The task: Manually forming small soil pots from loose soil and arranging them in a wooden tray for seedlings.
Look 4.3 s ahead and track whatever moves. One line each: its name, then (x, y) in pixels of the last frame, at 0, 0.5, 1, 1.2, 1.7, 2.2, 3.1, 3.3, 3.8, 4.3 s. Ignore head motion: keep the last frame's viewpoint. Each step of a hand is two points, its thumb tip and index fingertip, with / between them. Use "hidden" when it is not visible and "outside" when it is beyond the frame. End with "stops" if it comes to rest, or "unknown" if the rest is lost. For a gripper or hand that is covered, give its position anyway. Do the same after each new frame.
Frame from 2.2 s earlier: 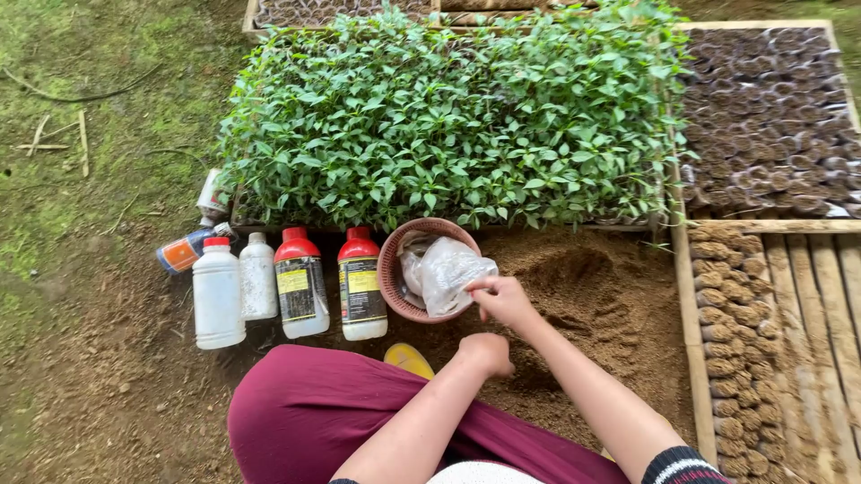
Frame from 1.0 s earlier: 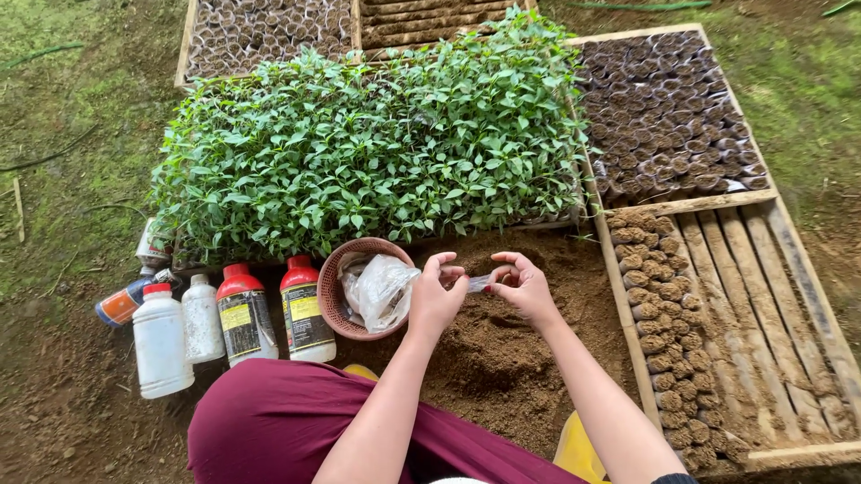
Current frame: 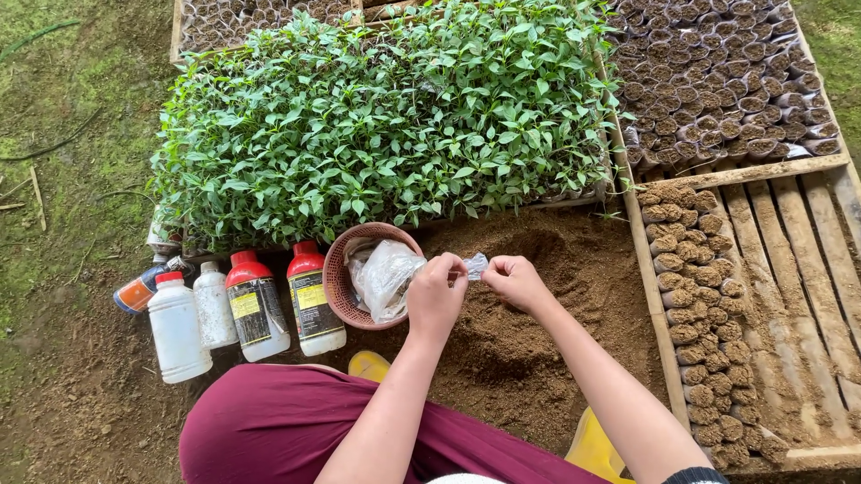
small clear plastic seedling bag: (475, 266) (464, 269) (463, 271) (461, 274) (462, 284) (461, 285) (463, 281) stops
left hand: (462, 277)/(461, 274) (451, 279)/(463, 278) (452, 281)/(461, 279) (453, 285)/(461, 279) (458, 298)/(458, 284) (459, 299)/(457, 288) (460, 294)/(461, 278) (461, 291)/(461, 273) (460, 287)/(465, 259) (472, 296)/(471, 272)
right hand: (486, 278)/(488, 286) (511, 292)/(529, 291) (488, 272)/(486, 278) (498, 242)/(490, 255) (490, 222)/(484, 253) (483, 228)/(475, 256) (483, 235)/(478, 239) (467, 281)/(472, 263) (474, 278)/(478, 268) (473, 252)/(476, 253)

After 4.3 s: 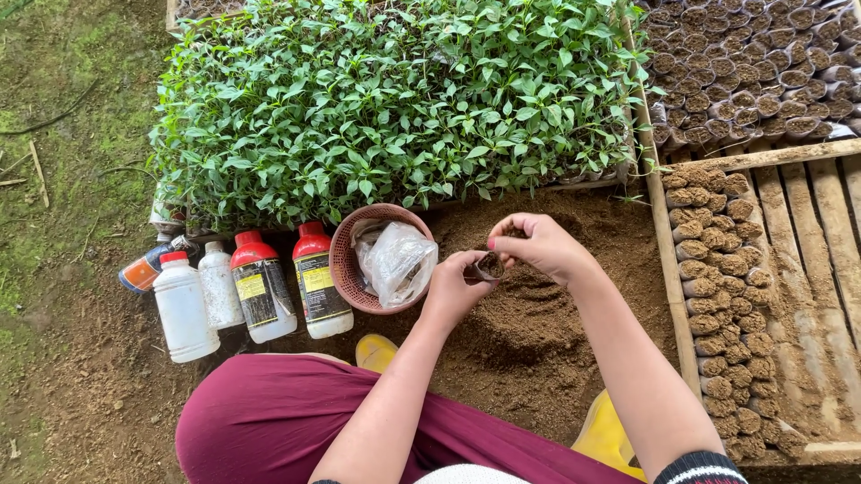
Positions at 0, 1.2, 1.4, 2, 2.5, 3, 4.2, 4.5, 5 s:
small clear plastic seedling bag: (484, 268) (475, 268) (473, 268) (467, 264) (477, 267) (481, 266) (482, 271) (484, 265) (474, 260)
left hand: (489, 286)/(489, 260) (485, 282)/(484, 258) (483, 276)/(480, 256) (477, 277)/(475, 254) (488, 283)/(483, 259) (492, 284)/(486, 259) (498, 286)/(488, 263) (495, 283)/(487, 252) (489, 275)/(480, 243)
right hand: (491, 241)/(494, 241) (494, 270)/(491, 247) (502, 251)/(494, 236) (505, 300)/(495, 293) (512, 201)/(510, 224) (493, 217)/(504, 232) (493, 212)/(498, 244) (494, 217)/(471, 220) (482, 304)/(486, 294)

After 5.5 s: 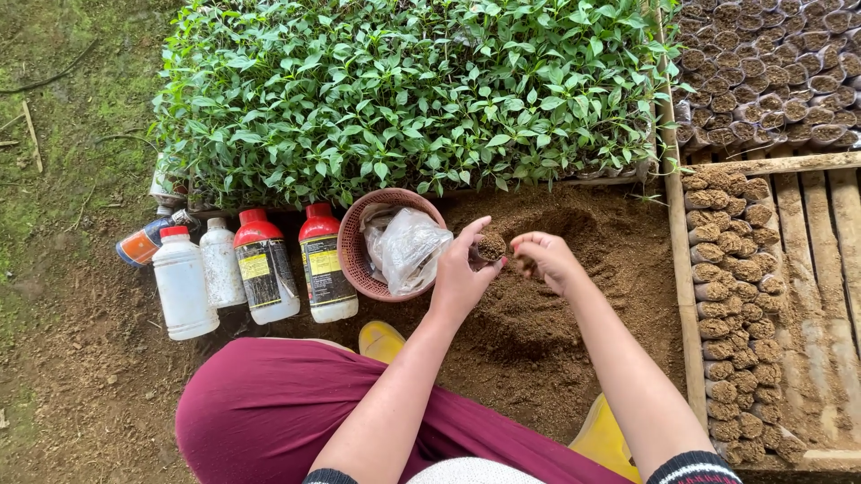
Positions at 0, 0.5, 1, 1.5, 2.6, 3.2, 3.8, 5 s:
small clear plastic seedling bag: (486, 250) (492, 250) (489, 256) (491, 255) (486, 259) (492, 255) (500, 259) (839, 389)
left hand: (503, 262)/(485, 218) (502, 269)/(498, 233) (503, 267)/(498, 239) (507, 269)/(495, 239) (495, 265)/(474, 217) (506, 268)/(478, 220) (506, 268)/(484, 218) (539, 405)/(536, 368)
right hand: (518, 252)/(514, 244) (521, 233)/(519, 216) (490, 250)/(501, 235) (502, 202)/(494, 216) (482, 266)/(480, 248) (549, 245)/(500, 211) (519, 277)/(495, 241) (839, 403)/(834, 382)

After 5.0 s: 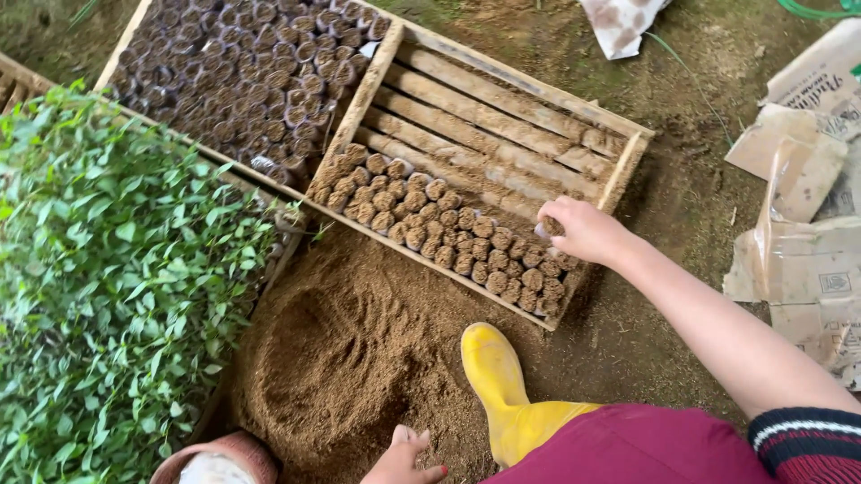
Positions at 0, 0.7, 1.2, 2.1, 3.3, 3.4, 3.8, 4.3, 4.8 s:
small clear plastic seedling bag: (549, 227) (537, 235) (526, 230) hidden hidden hidden hidden hidden hidden
small clear plastic seedling bag: hidden hidden hidden hidden (273, 444) (272, 446) (275, 434) (285, 407) (277, 423)
left hand: (444, 473)/(427, 435) outside/(471, 468) outside/(430, 463) outside/(436, 481) (263, 468)/(258, 478) (252, 461)/(255, 440) (285, 447)/(266, 418) (296, 448)/(290, 444) (264, 447)/(271, 440)
right hand: (558, 237)/(543, 226) (567, 240)/(527, 220) (528, 233)/(515, 224) outside (319, 416)/(303, 414) (319, 419)/(300, 421) (296, 399)/(285, 392) (290, 400)/(293, 394) (283, 404)/(291, 402)

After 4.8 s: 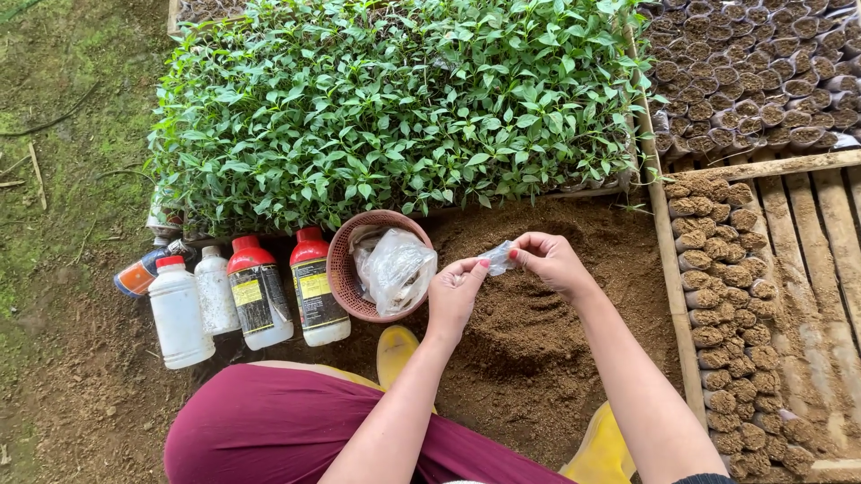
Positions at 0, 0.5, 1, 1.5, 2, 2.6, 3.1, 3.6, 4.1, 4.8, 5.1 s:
small clear plastic seedling bag: (498, 258) (484, 258) (481, 261) (485, 266) (485, 268) (486, 269) (479, 271) (479, 285) (485, 292) (483, 271) (481, 273)
left hand: (487, 263)/(488, 263) (482, 260)/(483, 266) (463, 255)/(468, 262) (441, 258)/(456, 254) (477, 274)/(476, 272) (476, 281)/(474, 283) (468, 285)/(479, 285) (470, 294)/(478, 285) (478, 301)/(480, 288) (480, 291)/(488, 283) (479, 289)/(490, 280)
right hand: (508, 251)/(511, 257) (489, 270)/(491, 265) (497, 263)/(494, 262) (496, 267)/(494, 265) (500, 266)/(491, 267) (493, 273)/(491, 260) (464, 336)/(451, 314) (510, 267)/(511, 276) (517, 223)/(506, 242) (509, 236)/(502, 242) (491, 285)/(499, 280)

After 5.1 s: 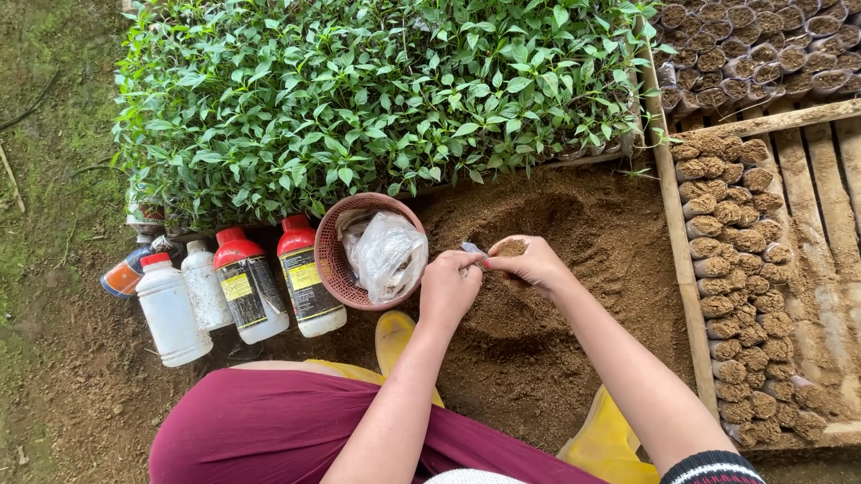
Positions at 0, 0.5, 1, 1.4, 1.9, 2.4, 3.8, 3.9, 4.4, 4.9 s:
small clear plastic seedling bag: (474, 253) (473, 257) (473, 258) (473, 260) (481, 273) (481, 280) (479, 267) stops
left hand: (472, 271)/(483, 259) (468, 269)/(472, 260) (465, 271)/(470, 265) (462, 270)/(474, 268) (467, 277)/(477, 266) (475, 284)/(474, 275) (476, 279)/(481, 261) (476, 278)/(480, 262) (478, 281)/(481, 264) (483, 276)/(488, 258)
right hand: (484, 265)/(493, 258) (484, 267)/(487, 264) (480, 268)/(488, 272) (484, 263)/(490, 268) (500, 211)/(496, 231) (499, 211)/(492, 243) (486, 264)/(488, 254) (488, 242)/(492, 243) (501, 212)/(506, 250) (485, 266)/(492, 258)

